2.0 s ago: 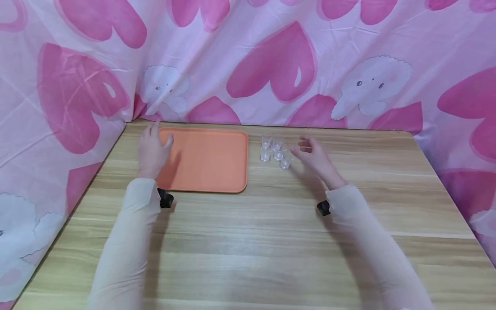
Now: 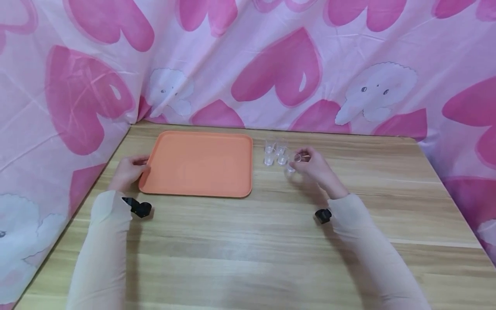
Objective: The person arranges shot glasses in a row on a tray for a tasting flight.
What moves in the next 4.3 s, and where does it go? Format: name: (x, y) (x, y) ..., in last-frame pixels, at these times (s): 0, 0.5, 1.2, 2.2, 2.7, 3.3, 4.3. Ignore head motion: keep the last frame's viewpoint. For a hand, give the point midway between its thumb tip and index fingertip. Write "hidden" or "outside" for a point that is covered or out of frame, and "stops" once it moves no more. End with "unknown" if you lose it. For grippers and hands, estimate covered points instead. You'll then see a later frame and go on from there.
clear shot glass: (292, 165) (277, 159) (224, 151) (181, 166) stops
left hand: (148, 161) (151, 163) (155, 167) stops
right hand: (294, 159) (277, 154) (220, 146) (176, 162) (172, 164) (195, 154) (290, 141)

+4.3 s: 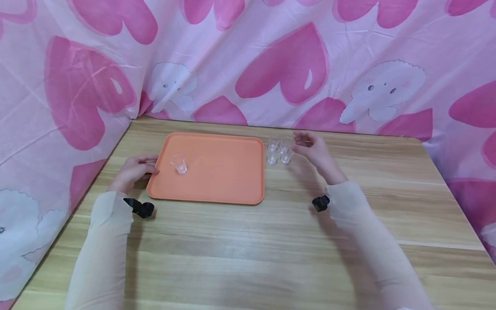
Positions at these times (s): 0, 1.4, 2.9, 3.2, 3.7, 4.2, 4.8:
clear shot glass: (286, 156) (286, 156) (268, 141) (240, 152) (213, 160) (198, 167) (195, 167)
right hand: (295, 140) (289, 151) (267, 135) (237, 145) (209, 154) (193, 162) (191, 163)

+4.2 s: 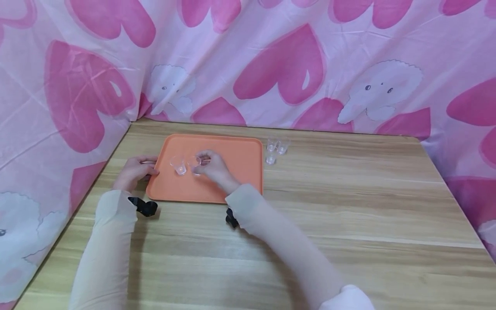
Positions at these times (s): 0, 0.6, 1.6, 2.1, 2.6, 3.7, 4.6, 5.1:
clear shot glass: (271, 158) (271, 158) (271, 158) (271, 158) (271, 158) (271, 157) (269, 156) (251, 156)
right hand: (192, 163) (190, 164) (216, 153) (264, 139) (275, 148) (272, 153) (267, 149) (250, 149)

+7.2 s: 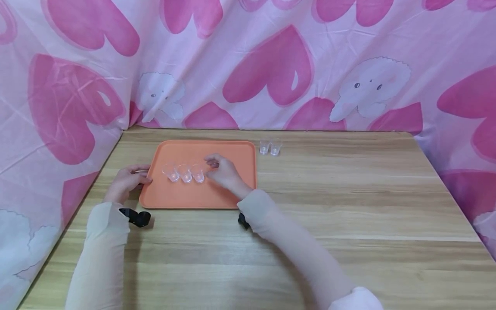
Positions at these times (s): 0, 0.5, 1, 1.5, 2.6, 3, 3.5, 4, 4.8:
clear shot glass: (275, 149) (275, 149) (275, 149) (275, 149) (277, 149) (283, 149) (275, 139) (245, 152) (213, 172)
right hand: (205, 167) (240, 147) (271, 133) (282, 138) (279, 144) (286, 143) (276, 134) (244, 148) (210, 169)

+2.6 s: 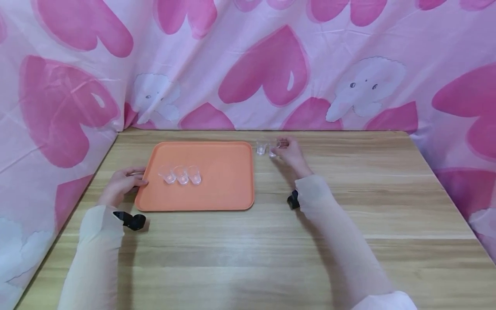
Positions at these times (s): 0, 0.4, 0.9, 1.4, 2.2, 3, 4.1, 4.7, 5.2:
clear shot glass: (274, 150) (280, 150) (271, 139) (242, 153) (210, 174) stops
right hand: (276, 145) (283, 143) (273, 134) (241, 148) (207, 171) (204, 173) (251, 144) (266, 140) (262, 143)

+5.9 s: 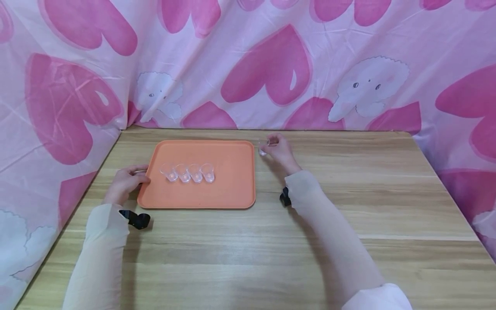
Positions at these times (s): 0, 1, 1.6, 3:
clear shot glass: (263, 149) (236, 156) (224, 171) (222, 173)
right hand: (265, 143) (234, 150) (222, 166) (220, 171)

